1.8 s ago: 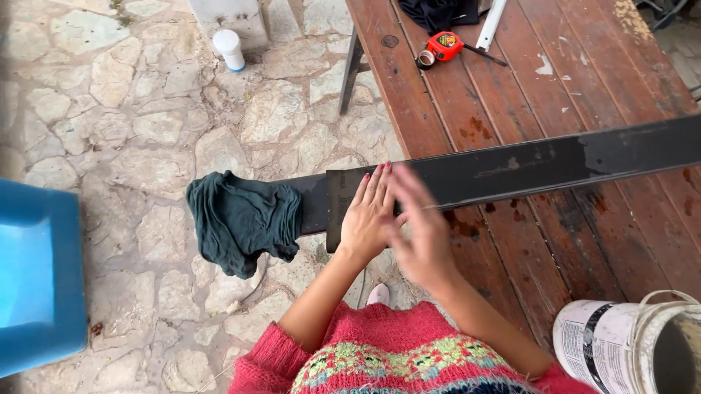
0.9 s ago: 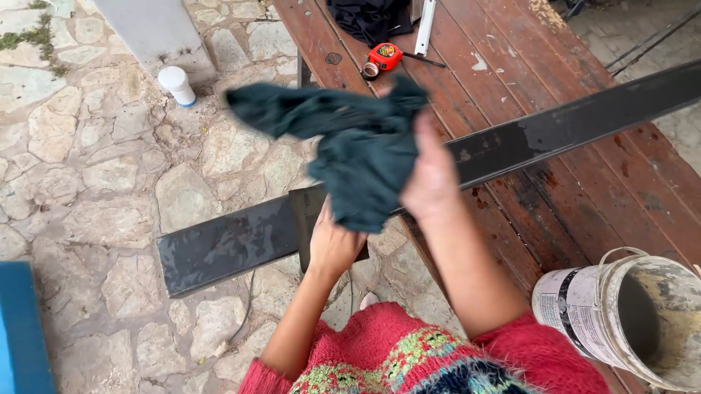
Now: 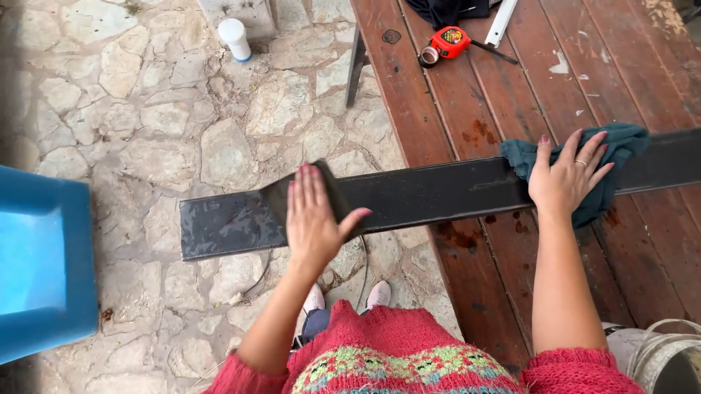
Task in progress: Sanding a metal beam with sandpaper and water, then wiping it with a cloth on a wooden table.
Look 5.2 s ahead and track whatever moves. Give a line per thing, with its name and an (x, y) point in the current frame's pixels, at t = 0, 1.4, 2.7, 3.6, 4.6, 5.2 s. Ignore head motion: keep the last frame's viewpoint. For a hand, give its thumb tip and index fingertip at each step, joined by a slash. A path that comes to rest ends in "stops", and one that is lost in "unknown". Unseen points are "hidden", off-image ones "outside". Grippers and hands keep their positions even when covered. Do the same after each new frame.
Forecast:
dark teal cloth: (580, 166) (563, 167) (565, 170) (571, 169) (572, 166) (574, 164)
black sandpaper sheet: (311, 206) (338, 224) (248, 234) (260, 219) (410, 228) (360, 200)
left hand: (369, 213)/(313, 168) (405, 245)/(347, 186) (312, 233)/(254, 189) (322, 221)/(256, 181) (468, 262)/(427, 190) (422, 217)/(366, 158)

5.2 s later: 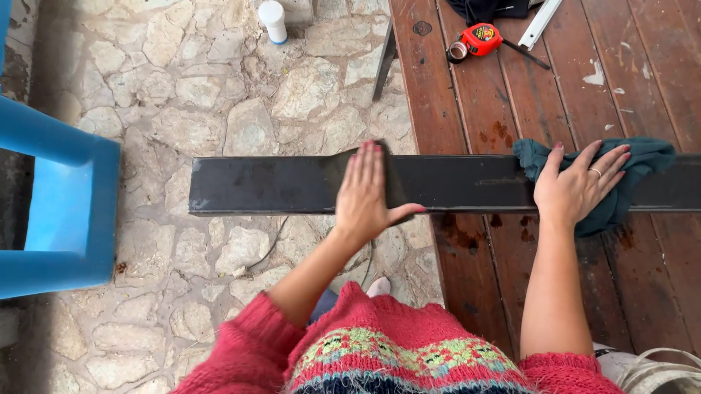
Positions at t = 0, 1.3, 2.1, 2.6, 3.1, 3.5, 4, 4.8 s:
black sandpaper sheet: (366, 186) (421, 225) (431, 216) (375, 188) (387, 189) (408, 206) (397, 213) (286, 196)
left hand: (425, 211)/(377, 146) (469, 273)/(448, 190) (483, 261)/(454, 181) (432, 209)/(382, 149) (448, 213)/(393, 152) (468, 239)/(425, 168) (451, 245)/(414, 178) (344, 192)/(282, 156)

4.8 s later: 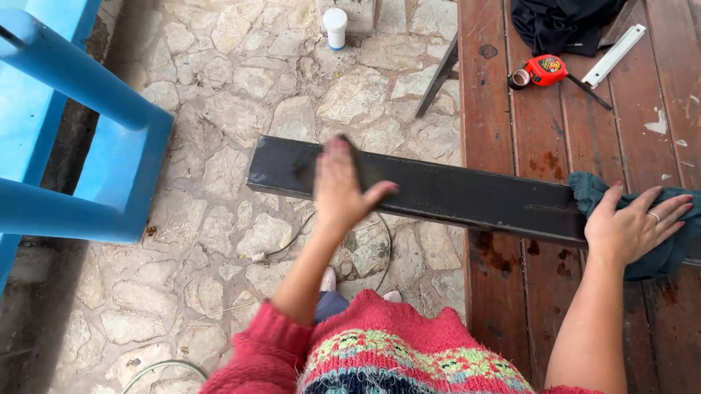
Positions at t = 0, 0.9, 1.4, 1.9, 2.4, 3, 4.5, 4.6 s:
dark teal cloth: (644, 221) (639, 216) (640, 216) (644, 216) (655, 219) (658, 217) hidden hidden
black sandpaper sheet: (340, 177) (362, 188) (388, 207) (322, 182) (344, 172) (479, 238) (25, 387) outside
left hand: (396, 183)/(343, 140) (417, 204)/(370, 146) (436, 241)/(408, 172) (378, 193)/(331, 143) (398, 184)/(346, 135) (518, 292)/(511, 208) outside/(19, 387) outside
right hand: (621, 181)/(666, 186) (620, 179)/(664, 182) (618, 177)/(660, 182) (621, 181)/(661, 185) (625, 181)/(667, 187) (618, 179)/(661, 183) (290, 121)/(290, 91) (252, 132)/(249, 102)

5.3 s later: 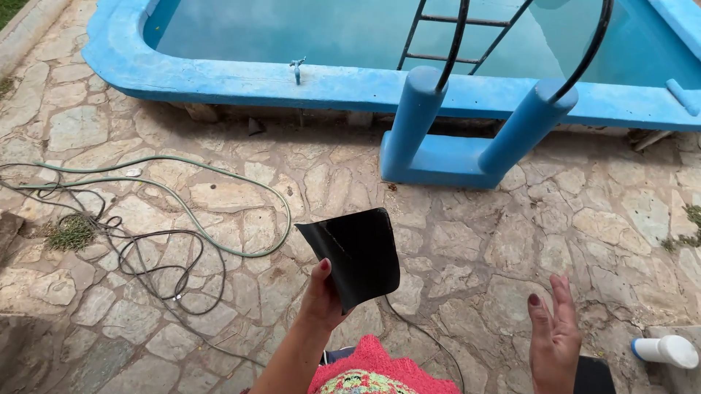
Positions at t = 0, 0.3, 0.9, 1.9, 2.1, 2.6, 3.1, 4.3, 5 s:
black sandpaper sheet: (357, 255) (417, 263) (505, 321) outside outside outside hidden outside outside
left hand: (328, 261)/(354, 246) (388, 259)/(418, 255) (490, 290)/(511, 324) outside outside outside outside outside outside
right hand: (534, 300)/(551, 277) (535, 335)/(537, 309) outside outside unknown

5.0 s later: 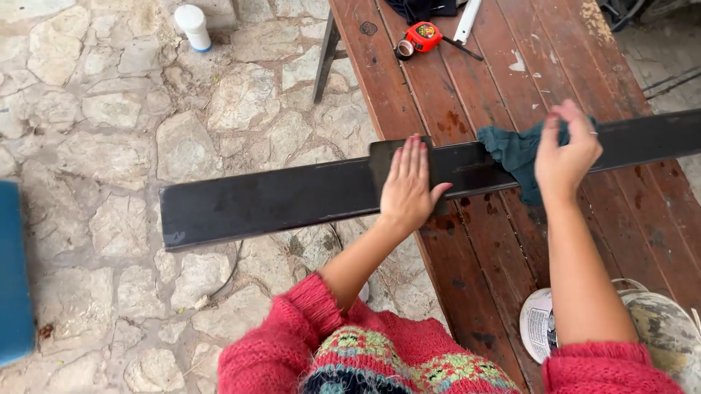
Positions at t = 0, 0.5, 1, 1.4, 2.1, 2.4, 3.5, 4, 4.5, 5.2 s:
black sandpaper sheet: (405, 177) (321, 179) (400, 191) (404, 196) (385, 209) (388, 207) (413, 196) (341, 193) (366, 194) (223, 222)
left hand: (454, 185)/(427, 145) (377, 170)/(340, 141) (446, 193)/(411, 156) (453, 226)/(408, 164) (440, 244)/(406, 177) (435, 233)/(400, 167) (468, 224)/(429, 162) (419, 205)/(360, 154) (430, 210)/(369, 161) (308, 197)/(231, 177)
right hand: (547, 121)/(547, 110) (528, 111)/(558, 104) (531, 108)/(560, 102) (532, 109)/(560, 102) (531, 110)/(556, 105) (533, 110)/(558, 105) (531, 109)/(559, 104) (531, 107)/(559, 103) (526, 111)/(554, 105) (528, 112)/(556, 106)

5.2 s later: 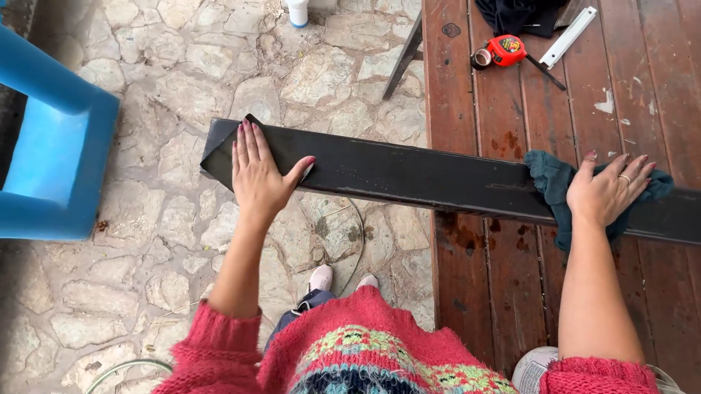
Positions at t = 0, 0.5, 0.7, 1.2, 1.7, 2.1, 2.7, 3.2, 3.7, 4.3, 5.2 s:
black sandpaper sheet: (252, 161) (304, 165) (359, 194) (368, 166) (467, 202) (497, 192) (364, 154) (404, 176) (435, 207) (374, 184) (417, 198)
left hand: (333, 162)/(272, 124) (380, 185)/(324, 133) (409, 223)/(370, 154) (423, 214)/(398, 140) (487, 258)/(496, 182) (527, 247)/(524, 173) (427, 197)/(397, 129) (459, 228)/(434, 152) (475, 253)/(456, 176) (435, 229)/(407, 151) (457, 239)/(431, 160)

